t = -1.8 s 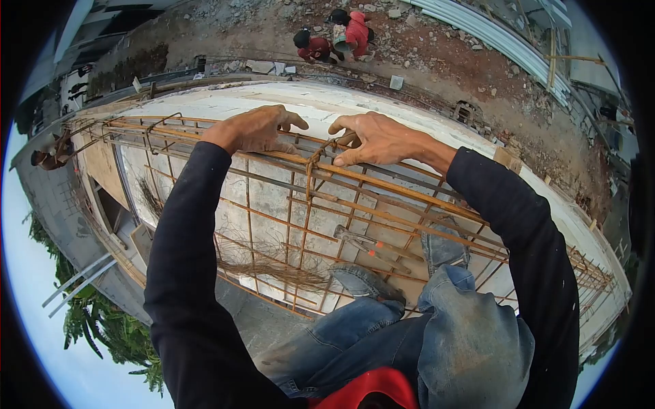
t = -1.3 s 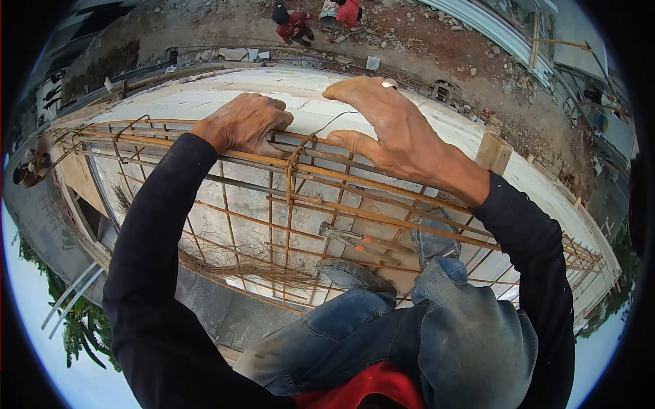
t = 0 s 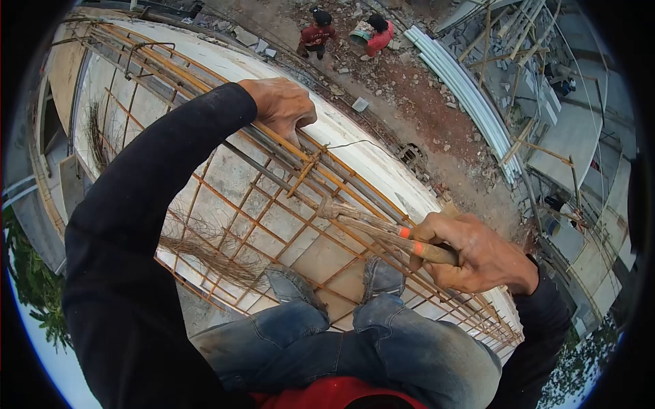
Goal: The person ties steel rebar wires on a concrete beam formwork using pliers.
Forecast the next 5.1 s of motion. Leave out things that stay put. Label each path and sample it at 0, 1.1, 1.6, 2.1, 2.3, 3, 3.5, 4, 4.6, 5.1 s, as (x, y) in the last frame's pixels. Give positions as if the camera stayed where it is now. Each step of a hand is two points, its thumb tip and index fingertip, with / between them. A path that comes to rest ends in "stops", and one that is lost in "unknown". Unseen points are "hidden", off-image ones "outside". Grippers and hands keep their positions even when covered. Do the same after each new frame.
steel pliers with orange-banded handles: (399, 237) (363, 108) (365, 112) (383, 140) (386, 147) (389, 138) (391, 158) (387, 119) (395, 150) (395, 153)
single piece of tie wire: (353, 143) (338, 150) (341, 150) (353, 160) (360, 166) (361, 171) (358, 170) (369, 166) (366, 95) (347, 91)
left hand: (292, 152)/(286, 124) (295, 152)/(283, 124) (295, 152)/(285, 124) (293, 153)/(284, 124) (294, 154)/(283, 125) (294, 149)/(288, 125) (290, 140)/(288, 118) (289, 141)/(284, 117) (294, 145)/(290, 119) (331, 118)/(337, 87)
right hand: (432, 283)/(417, 257) (396, 100)/(384, 113) (393, 105)/(387, 118) (399, 143)/(398, 125) (396, 153)/(396, 138) (393, 165)/(415, 158) (416, 183)/(397, 153) (400, 125)/(389, 85) (401, 150)/(426, 176) (401, 151)/(416, 177)

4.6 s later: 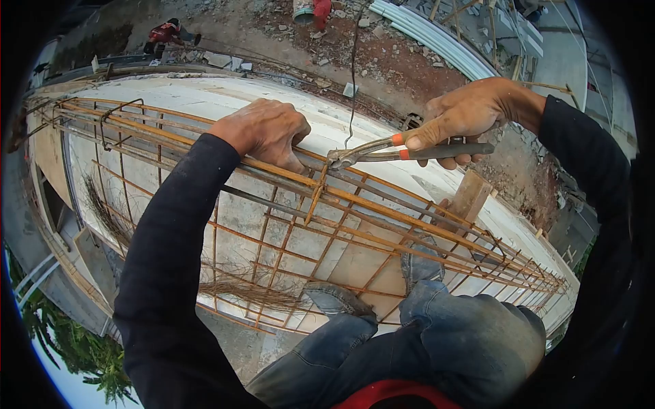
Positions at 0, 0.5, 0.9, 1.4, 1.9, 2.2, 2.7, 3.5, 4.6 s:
steel pliers with orange-banded handles: (401, 147) (404, 151) (403, 145) (415, 140) (413, 139) (397, 136) (417, 108) (383, 123) (377, 119)
single piece of tie wire: (353, 92) (336, 99) (432, 141) (417, 125) (441, 126) (386, 113) (213, 72) (178, 98) (214, 64)
left hand: (295, 168)/(281, 142) (322, 141)/(319, 94) (419, 178)/(402, 172) (436, 175)/(411, 153) (432, 123)/(414, 124) (410, 109)/(382, 115) (198, 33)/(211, 42) (180, 102)/(185, 109) (231, 71)/(221, 72)
right hand: (408, 149)/(441, 164) (409, 149)/(431, 167) (445, 184)/(430, 128) (442, 144)/(443, 139) (472, 151)/(480, 134) (453, 171)/(456, 153) (451, 163)/(448, 150) (431, 130)/(428, 124) (418, 103)/(415, 87)

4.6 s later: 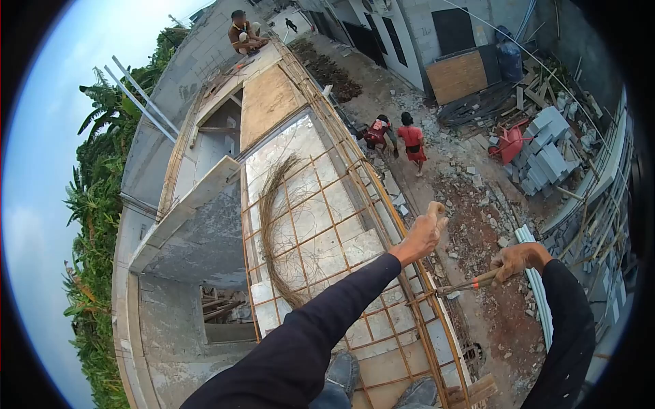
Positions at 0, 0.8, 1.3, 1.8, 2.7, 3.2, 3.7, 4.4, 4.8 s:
steel pliers with orange-banded handles: (474, 283) (477, 283) (476, 274) (476, 277) (505, 294) (383, 353) (384, 348) stops
single piece of tie wire: (443, 209) hidden hidden hidden hidden (298, 266) (373, 354) (354, 402) (339, 363)
left hand: (447, 218)/(441, 214) (481, 291)/(475, 288) (481, 291)/(467, 279) (484, 286)/(475, 287) (438, 152)/(451, 191) (299, 270)/(300, 268) (362, 351)/(356, 357) (335, 399)/(343, 395) (327, 355)/(328, 361)
right hand: (495, 285)/(498, 280) (497, 288)/(499, 256) (506, 272)/(497, 256) (503, 269)/(499, 253) (522, 322)/(513, 313) (387, 380)/(392, 355) (377, 387)/(396, 364) (375, 408)/(375, 401) (387, 388)/(385, 385)

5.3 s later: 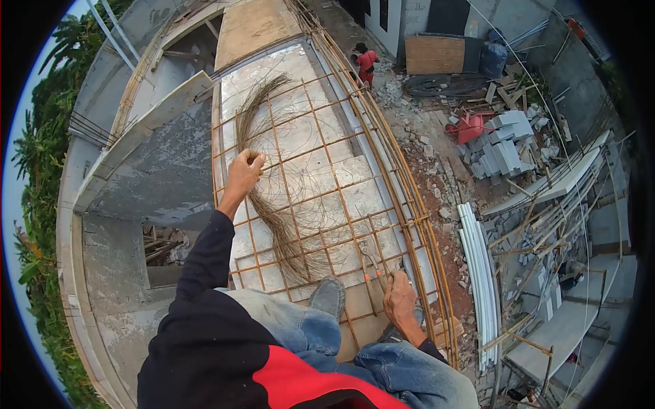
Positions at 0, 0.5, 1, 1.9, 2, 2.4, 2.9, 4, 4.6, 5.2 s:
steel pliers with orange-banded handles: (374, 274) (374, 274) (381, 275) (514, 278) (521, 292) (520, 393) hidden hidden hidden hidden
bundle of thin tie wires: (255, 199) (255, 199) (243, 182) (132, 117) (131, 117) (74, 189) hidden (22, 181) (94, 7) outside
left hand: (275, 164)/(271, 171) (271, 188)/(246, 192) (247, 170)/(241, 167) (132, 104)/(131, 108) (138, 109)/(137, 114) (90, 194)/(88, 194) unknown
right hand: (385, 280)/(392, 274) (365, 294)/(381, 276) (372, 294)/(389, 280) (503, 286)/(508, 284) (513, 301)/(516, 300) (516, 392)/(510, 401) unknown

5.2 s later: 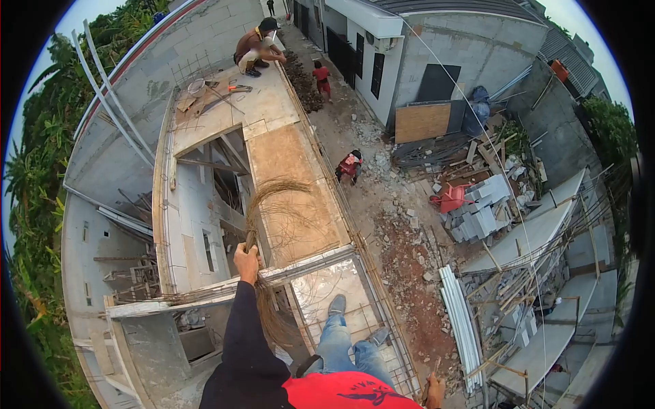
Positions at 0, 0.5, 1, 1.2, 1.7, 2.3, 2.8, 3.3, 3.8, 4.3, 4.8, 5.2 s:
steel pliers with orange-banded handles: (434, 376) (415, 367) (414, 326) (420, 321) (404, 340) (432, 385) (405, 394) (391, 380) (386, 378) (389, 374) (405, 346) (405, 346)
bundle of thin tie wires: (249, 251) (265, 187) (287, 195) stops
left hand: (255, 248)/(252, 246) (278, 212)/(265, 212) (324, 322)/(321, 320) (346, 304)/(345, 303) (405, 333)/(406, 330) (424, 363)/(422, 362) (418, 310)/(418, 307) (401, 306)/(400, 303) (391, 314)/(389, 310) stops
right hand: (435, 373)/(433, 380) (406, 374)/(403, 383) (402, 341)/(407, 339) (405, 341)/(408, 338) (392, 357)/(408, 343) (423, 395)/(433, 388) (392, 396)/(392, 401) (379, 383)/(381, 388) (376, 378)/(379, 385) (378, 378)/(379, 383) (417, 363)/(420, 365) (406, 334)/(405, 337)

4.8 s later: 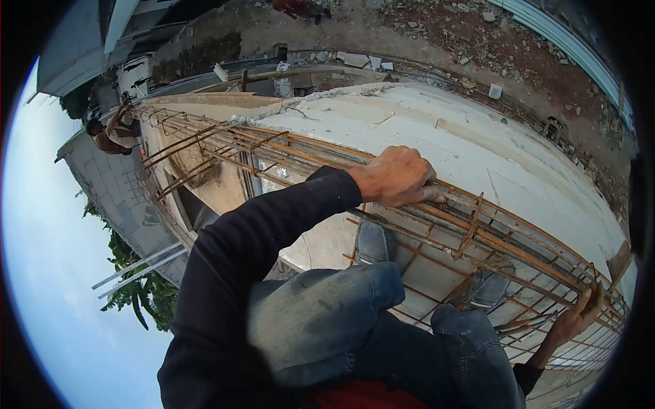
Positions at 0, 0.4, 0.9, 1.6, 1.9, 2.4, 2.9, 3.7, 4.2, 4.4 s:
left hand: (439, 200)/(416, 188) (438, 201)/(418, 185) (438, 199)/(418, 183) (439, 184)/(428, 172) (438, 189)/(428, 176) (429, 199)/(407, 193) (442, 192)/(427, 175) (439, 198)/(413, 177) (442, 201)/(412, 185) (440, 200)/(411, 184)
right hand: (590, 292)/(599, 284) (525, 229)/(528, 232) (519, 229)/(527, 238) (519, 228)/(535, 240) (524, 222)/(534, 234) (513, 208)/(531, 231) (513, 213)/(525, 220) (485, 221)/(504, 227) stops

